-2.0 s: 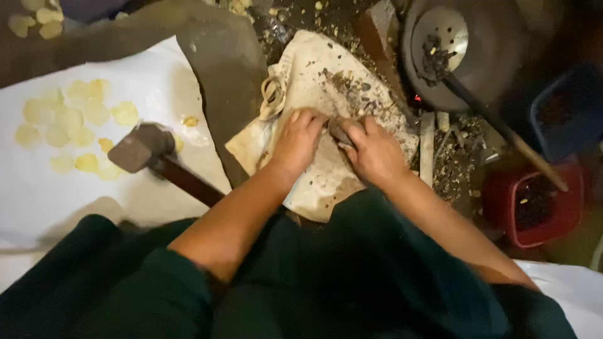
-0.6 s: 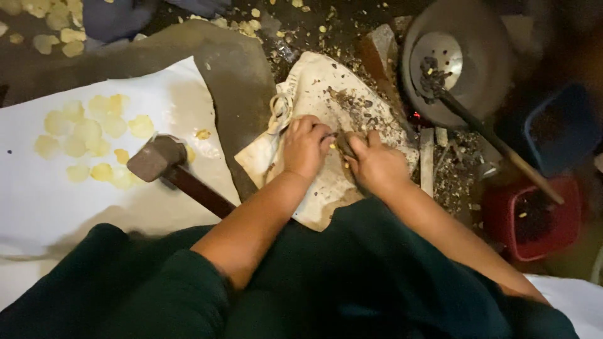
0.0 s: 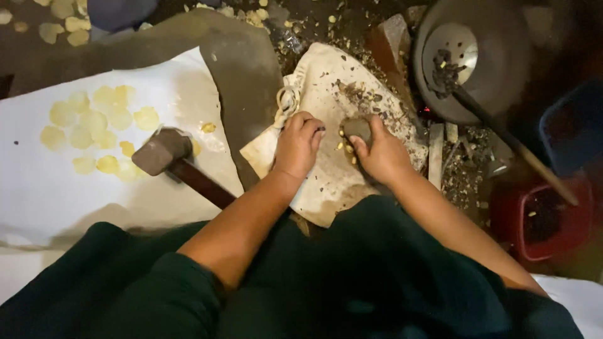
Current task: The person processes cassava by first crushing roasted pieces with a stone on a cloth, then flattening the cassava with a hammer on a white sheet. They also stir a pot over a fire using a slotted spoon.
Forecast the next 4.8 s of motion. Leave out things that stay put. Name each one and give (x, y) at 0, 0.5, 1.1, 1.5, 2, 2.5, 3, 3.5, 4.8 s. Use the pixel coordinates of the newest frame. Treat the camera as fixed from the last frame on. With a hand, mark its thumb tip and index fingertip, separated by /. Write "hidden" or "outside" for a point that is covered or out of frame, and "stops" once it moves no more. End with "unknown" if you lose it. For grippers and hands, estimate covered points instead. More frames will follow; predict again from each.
round grey stone: (356, 129) (336, 125) (356, 122) (380, 112) stops
hammer with brown handle: (178, 166) (178, 166) (178, 166) (178, 166) (178, 166) (178, 166) (178, 166) (178, 166) (203, 106)
handful of small yellow kernels: (347, 148) (347, 148) (347, 148) (347, 148) (347, 148) (347, 148) (349, 154) (326, 143) hidden
left hand: (322, 133)/(321, 127) (319, 144)/(312, 116) (329, 145)/(318, 116) (343, 152)/(345, 143) (339, 122)/(341, 129) (345, 142)/(348, 137) (343, 141)/(351, 137) (331, 126)/(346, 129) (115, 115)/(107, 110)
right hand: (355, 143)/(366, 124) (333, 142)/(342, 112) (359, 140)/(358, 113) (351, 160)/(352, 151) (373, 153)/(374, 150) (379, 149)/(378, 156) (357, 171)/(359, 163) (347, 161)/(350, 151) (206, 121)/(229, 114)

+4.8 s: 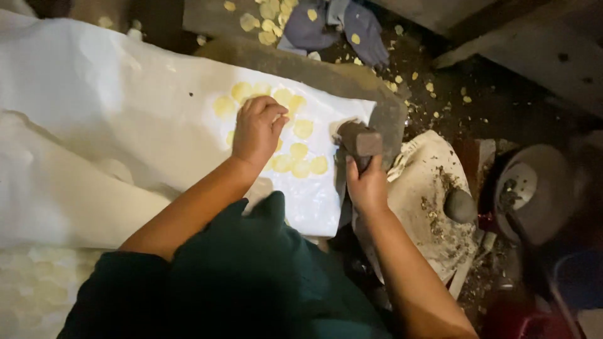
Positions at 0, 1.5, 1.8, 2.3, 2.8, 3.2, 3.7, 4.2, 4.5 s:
hammer with brown handle: (360, 147) (395, 126) (340, 126) (350, 105) (329, 111) (330, 112) (338, 109) (359, 147) (350, 142)
left hand: (285, 119)/(285, 113) (312, 122)/(315, 97) (264, 126)/(263, 117) (307, 113)/(300, 105) (247, 109)/(246, 102) (262, 150)/(254, 125) (266, 138)/(266, 138) (322, 130)/(330, 114) (260, 132)/(261, 125)
right hand: (349, 156)/(365, 159) (373, 143)/(372, 149) (329, 136)/(346, 138) (333, 116)/(345, 121) (319, 122)/(337, 124) (321, 123)/(337, 128) (329, 121)/(341, 129) (345, 159)/(361, 157) (339, 151)/(356, 149)

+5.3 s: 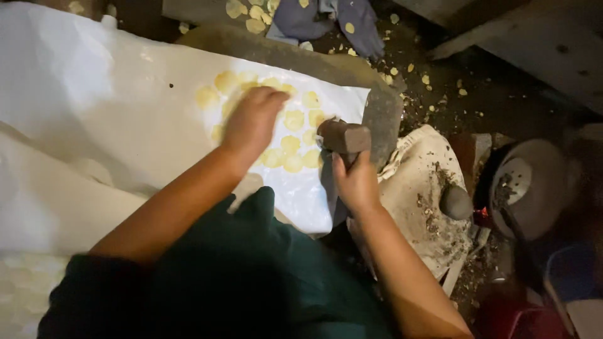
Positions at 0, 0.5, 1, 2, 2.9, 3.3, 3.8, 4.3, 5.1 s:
hammer with brown handle: (345, 146) (361, 117) (414, 91) (354, 113) (319, 154) (325, 171) stops
long slotted metal spoon: (509, 217) (509, 217) (509, 217) (509, 217) (509, 217) (509, 217) (509, 217) (506, 221) (522, 240)
white sheet with yellow chips: (168, 124) (168, 124) (168, 124) hidden hidden (247, 124) stops
left hand: (280, 106)/(287, 99) (316, 101)/(328, 77) (340, 180)/(336, 179) unknown
right hand: (334, 157)/(352, 161) (341, 117)/(361, 100) (391, 103)/(403, 110) (343, 126)/(362, 123) (315, 173)/(333, 161) (459, 211)/(471, 201) (434, 265)/(434, 262) (545, 287)/(536, 294) (543, 309)/(541, 297)

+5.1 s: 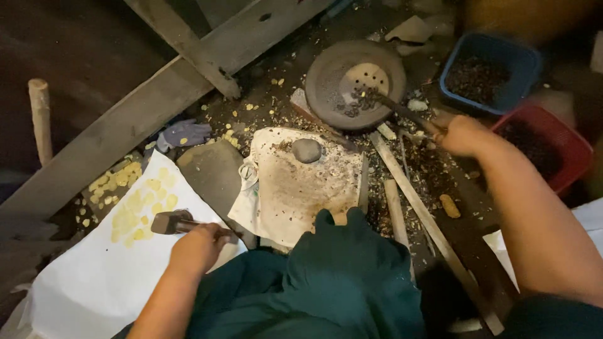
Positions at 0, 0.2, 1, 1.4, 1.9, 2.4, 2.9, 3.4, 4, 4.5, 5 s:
long slotted metal spoon: (394, 105) (377, 115) (372, 101) (375, 108) (374, 104) (371, 85) (364, 103) (358, 125) (323, 164) (346, 122) (543, 180)
batch of dark roasted pieces: (356, 102) (346, 109) (350, 79) (350, 88) (351, 87) (346, 49) (338, 78) (329, 95) (296, 178) stops
left hand: (226, 239)/(223, 236) (251, 224)/(248, 218) (280, 215)/(281, 202) (290, 208)/(292, 206) (285, 205)/(287, 200) (285, 206)/(287, 199) (285, 209)/(288, 199) (289, 198)/(280, 182) (304, 199)/(270, 174) (304, 206)/(270, 177) (303, 209)/(271, 181)
right hand: (436, 137)/(436, 128) (420, 142)/(418, 136) (416, 125)/(411, 117) (413, 130)/(407, 119) (414, 131)/(408, 122) (416, 125)/(409, 107) (396, 133)/(396, 122) (404, 165)/(402, 146) (386, 218)/(377, 191) (389, 207)/(386, 179) (516, 257)/(537, 230)

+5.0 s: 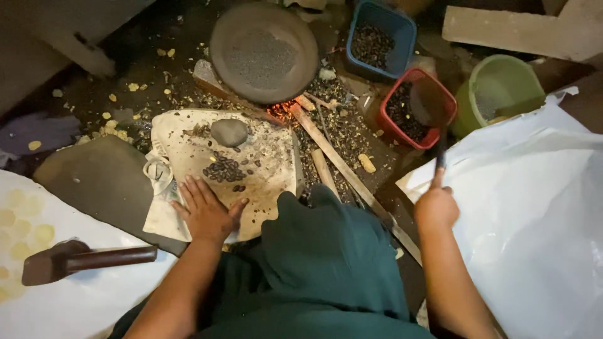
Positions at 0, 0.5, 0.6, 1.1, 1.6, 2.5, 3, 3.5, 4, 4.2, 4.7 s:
long slotted metal spoon: (439, 132) (418, 138) (418, 139) (418, 141) (430, 140) (421, 140) (362, 98) (311, 56) (292, 66) (288, 62) (284, 60)
scoop of dark pieces: hidden hidden hidden (407, 105) (408, 110) (408, 105) (341, 63) (256, 70) stops
right hand: (430, 197)/(440, 172) (426, 178)/(432, 171) (432, 178)/(430, 171) (433, 184)/(432, 175) (427, 185)/(433, 173) (442, 186)/(439, 175) (400, 160)/(404, 143) (337, 117)/(337, 95) (324, 125)/(322, 101) (327, 133)/(324, 109) (315, 120)/(336, 116)

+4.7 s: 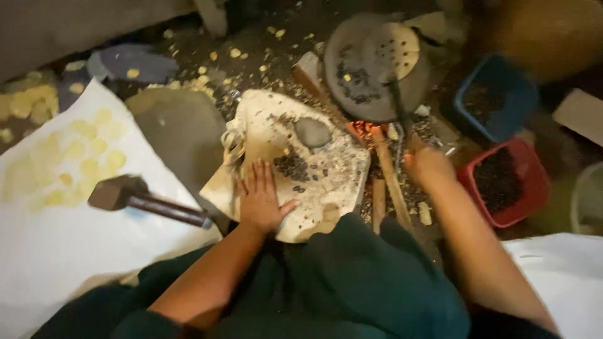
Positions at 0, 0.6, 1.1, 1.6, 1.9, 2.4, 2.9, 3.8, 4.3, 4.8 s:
round grey stone: (313, 133) (332, 130) (324, 177) (331, 165) (324, 162) (324, 166) (318, 143) (323, 158) (341, 152) (317, 156)
long slotted metal spoon: (396, 85) (383, 104) stops
batch of dark roasted pieces: (293, 168) (305, 165) hidden hidden hidden hidden (296, 170) (286, 158) (288, 160) (289, 163)
left hand: (301, 204)/(269, 163) (315, 185)/(316, 164) (313, 172)/(308, 163) (313, 172)/(312, 165) (310, 171)/(306, 159) (309, 169)/(305, 162) (301, 172)/(294, 159) (308, 183)/(306, 172) (314, 171)/(310, 169) (308, 182)/(304, 173)
right hand: (399, 154)/(419, 158) (337, 121)/(338, 115) (327, 190)/(321, 169) (323, 173)/(334, 157) (315, 169)/(322, 150) (323, 176)/(329, 158) (311, 152)/(324, 136) (314, 167)/(327, 151) (334, 161)/(345, 144) (316, 167)/(319, 145)

